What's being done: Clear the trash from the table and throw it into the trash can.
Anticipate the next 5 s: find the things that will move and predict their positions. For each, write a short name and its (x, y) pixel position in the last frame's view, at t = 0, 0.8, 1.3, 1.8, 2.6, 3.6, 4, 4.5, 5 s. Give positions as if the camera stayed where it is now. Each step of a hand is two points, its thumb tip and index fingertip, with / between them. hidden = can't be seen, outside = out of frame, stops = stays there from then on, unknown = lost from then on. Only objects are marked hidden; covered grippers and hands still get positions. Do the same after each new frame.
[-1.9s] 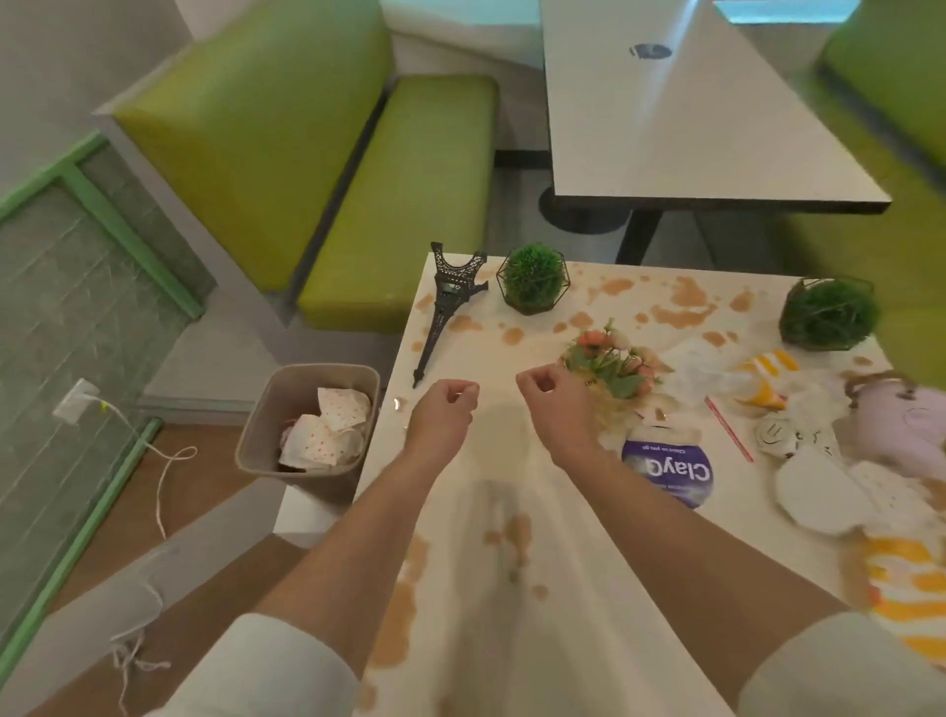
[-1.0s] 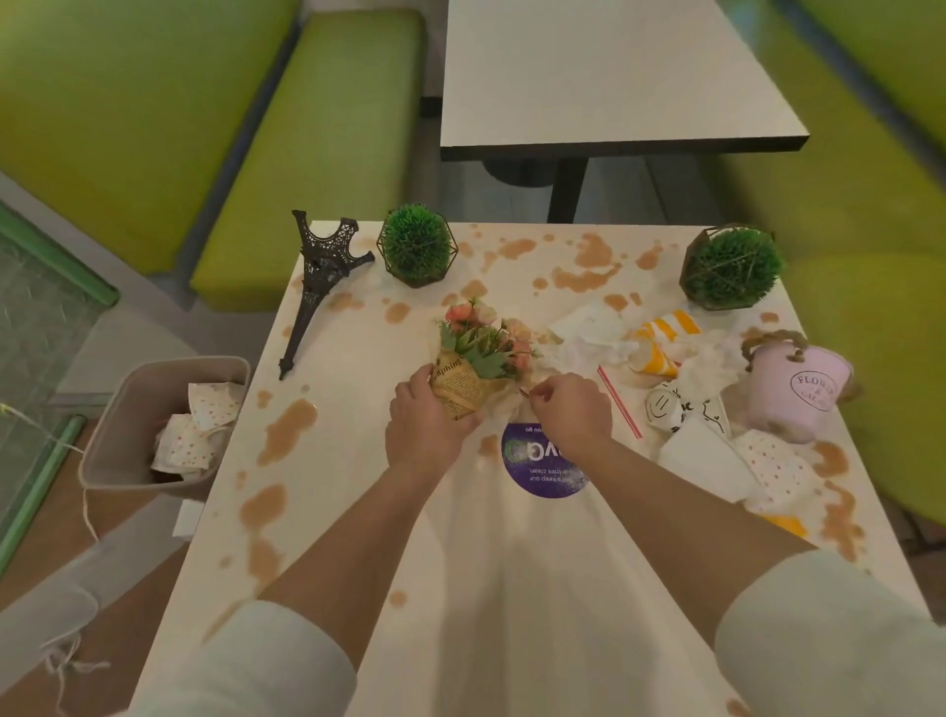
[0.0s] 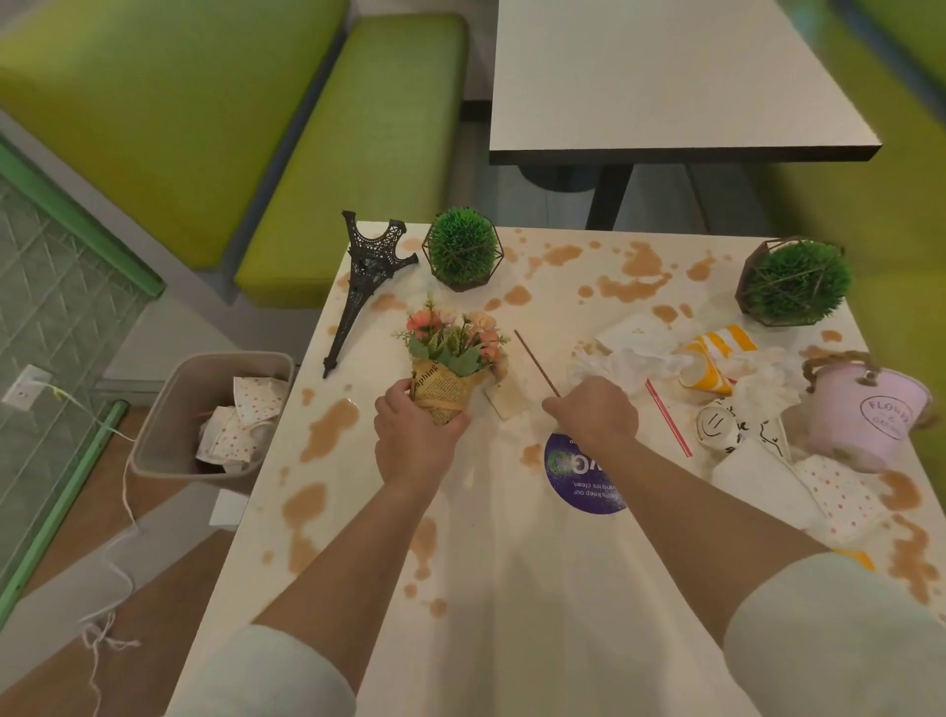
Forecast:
pink straw: (538, 365) (578, 368) (576, 358) (567, 356) (354, 365) (149, 440) hidden hidden hidden
crumpled white tissue: (621, 367) (621, 367) (621, 367) (612, 369) (465, 393) (188, 385) (192, 442) stops
left hand: (469, 409)/(405, 384) (587, 375)/(579, 358) (579, 362)/(575, 345) (573, 367)/(569, 347) (361, 381)/(359, 358) (117, 415)/(133, 407) (128, 426)/(142, 421) (306, 365)/(311, 373) (568, 392)/(567, 397)
right hand: (557, 408)/(573, 418) (586, 431)/(584, 441) (641, 359)/(644, 329) (646, 358)/(645, 356) (472, 354)/(466, 355) (164, 401)/(170, 390) (193, 414)/(193, 401) (353, 379)/(344, 372) (641, 405)/(626, 394)

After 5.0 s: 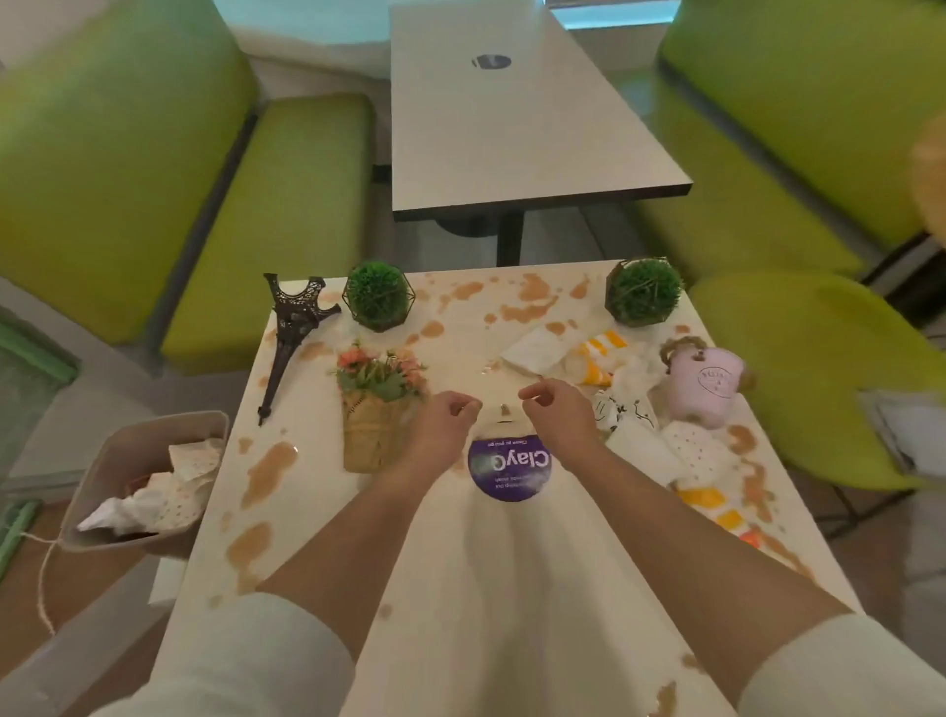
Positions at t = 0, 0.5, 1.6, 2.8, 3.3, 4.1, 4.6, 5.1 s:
crumpled white tissue: (636, 377) (636, 377) (555, 363) (444, 365) (257, 417) (119, 492) hidden hidden
flat white napkin: (535, 350) (535, 350) hidden (502, 330) (335, 374) (161, 429) (164, 468) (164, 468)
left hand: (476, 399)/(477, 404) (568, 403)/(566, 412) (547, 337)/(554, 340) (450, 371)/(454, 358) (255, 415)/(272, 402) (76, 480)/(67, 486) (109, 459)/(118, 465) (340, 399)/(345, 406)
right hand: (533, 400)/(521, 394) (649, 398)/(630, 380) (577, 339)/(565, 338) (525, 321)/(527, 336) (330, 382)/(341, 407) (120, 426)/(141, 423) (166, 441)/(165, 449) (391, 399)/(387, 409)

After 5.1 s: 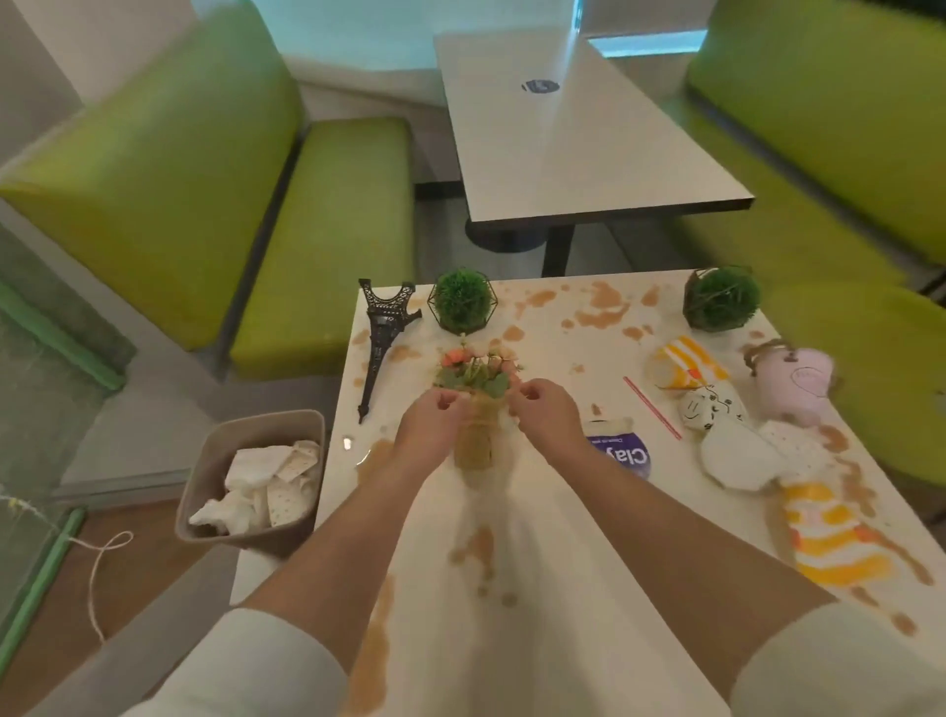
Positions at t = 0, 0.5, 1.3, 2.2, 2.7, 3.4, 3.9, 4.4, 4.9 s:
pink straw: (652, 407) (652, 407) (636, 409) (572, 372) (340, 424) (280, 453) stops
white paper cup with black lettering: (711, 408) (706, 408) (698, 408) (630, 372) (439, 417) (287, 446) (277, 489) stops
left hand: (463, 392)/(464, 400) (624, 393)/(619, 400) (665, 417)/(637, 427) (601, 378)/(593, 374) (359, 450)/(356, 435) (232, 488)/(232, 484) (240, 460)/(249, 466) (435, 414)/(436, 425) (693, 444)/(697, 461)
right hand: (514, 392)/(509, 402) (702, 394)/(696, 405) (746, 402)/(736, 385) (657, 367)/(660, 361) (454, 402)/(460, 391) (295, 426)/(302, 418) (297, 441)/(299, 438) (484, 416)/(481, 421) (754, 447)/(741, 455)

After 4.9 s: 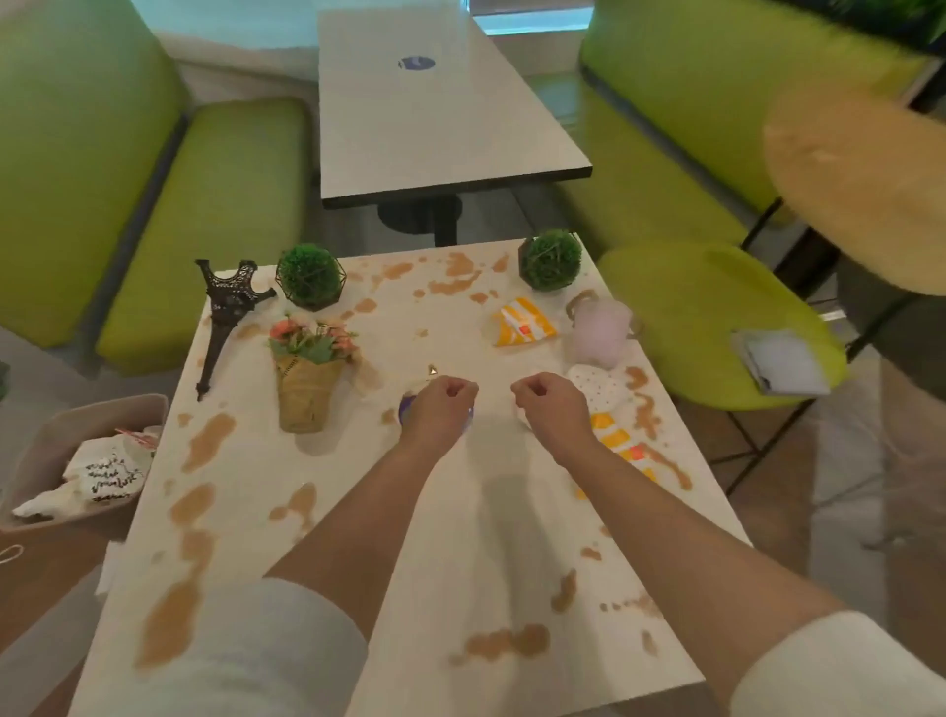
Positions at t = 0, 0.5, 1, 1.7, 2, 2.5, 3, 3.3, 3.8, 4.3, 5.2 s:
yellow striped paper cup: (618, 451) (605, 456) (577, 449) (321, 440) (203, 437) (86, 439) (120, 441) stops
flattened plain white paper cup: (545, 402) (545, 402) (545, 402) (545, 402) (545, 402) (545, 402) (545, 402) (545, 402) (545, 402) (548, 399) (461, 372)
left hand: (472, 386)/(474, 401) (603, 457)/(577, 447) (550, 437)/(555, 417) (259, 411)/(261, 406) (134, 439)/(118, 432) (13, 454)/outside (50, 441)/(58, 439) (153, 377)/(166, 382) (407, 375)/(410, 381) (539, 395)/(517, 383) (454, 370)/(442, 373)
right hand: (519, 384)/(512, 392) (640, 443)/(637, 425) (607, 443)/(616, 409) (315, 439)/(327, 399) (180, 459)/(157, 411) (73, 426)/(78, 398) (122, 417)/(111, 410) (200, 388)/(193, 383) (451, 380)/(442, 370) (579, 400)/(582, 383) (484, 360)/(494, 347)

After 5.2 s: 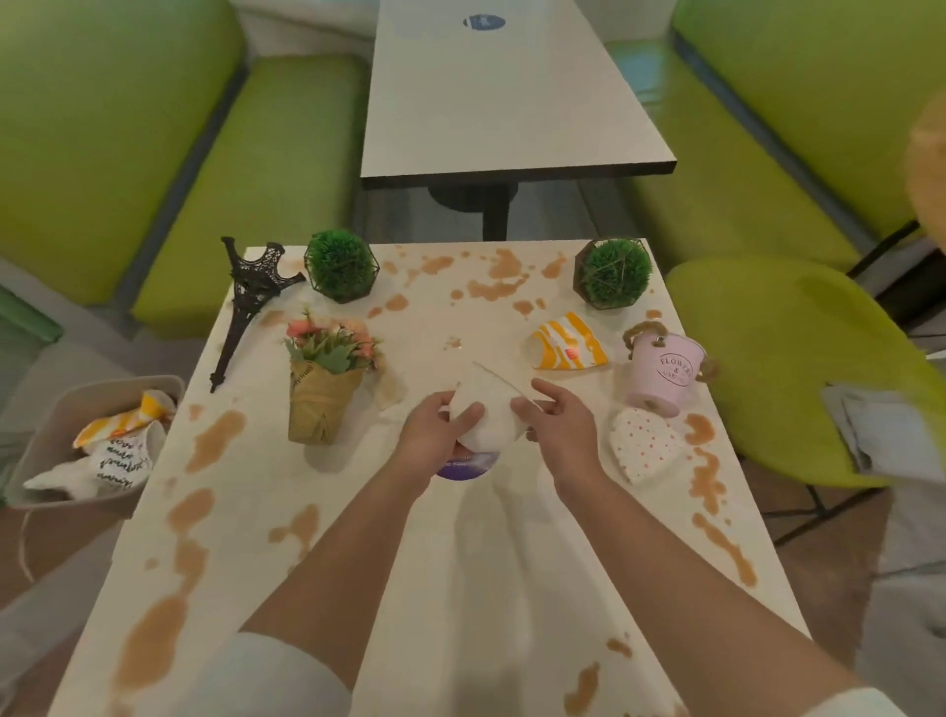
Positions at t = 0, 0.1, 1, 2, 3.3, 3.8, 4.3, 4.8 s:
flattened plain white paper cup: (488, 407) (459, 395) (109, 430) (107, 414) stops
polka dot paper cup: (645, 445) (645, 445) hidden hidden (631, 440) (585, 438) (504, 392) (465, 399)
left hand: (480, 405)/(467, 402) (445, 398)/(434, 394) (65, 447)/(68, 443) (124, 404)/(139, 401) (609, 449)/(587, 437) (606, 424)/(568, 424) (500, 364)/(480, 372) (446, 373)/(428, 381)
right hand: (516, 398)/(530, 382) (478, 399)/(485, 400) (82, 432)/(91, 428) (171, 391)/(175, 400) (635, 456)/(665, 434) (617, 440)/(622, 426) (569, 370)/(554, 355) (545, 386)/(526, 346)

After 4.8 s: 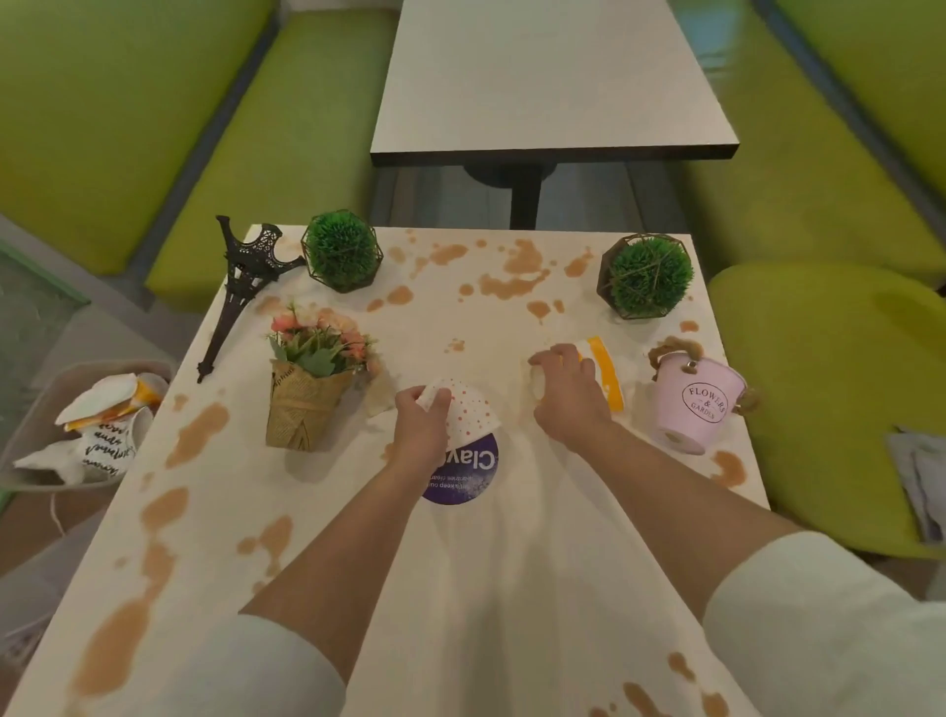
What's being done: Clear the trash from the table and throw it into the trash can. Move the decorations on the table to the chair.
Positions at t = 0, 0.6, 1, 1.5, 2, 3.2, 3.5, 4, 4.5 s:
polka dot paper cup: (463, 412) (375, 423) (156, 416) (25, 423) (46, 447) hidden hidden hidden hidden
yellow striped paper cup: (591, 374) (503, 443) (273, 426) (120, 420) (120, 386) (99, 450) (96, 446) (81, 438) (81, 438)
left hand: (440, 386)/(423, 391) (352, 406)/(331, 401) (120, 419)/(107, 412) outside (8, 438)/(20, 426) (0, 477)/(2, 433) (4, 469)/(3, 440) (20, 428)/(39, 406) (217, 411)/(233, 397)
right hand: (553, 405)/(536, 357) (487, 462)/(491, 418) (205, 416)/(261, 352) (51, 403)/(113, 367) (68, 371)/(108, 346) (58, 442)/(81, 402) (49, 433)/(86, 402) (85, 405)/(94, 409) (275, 398)/(269, 411)

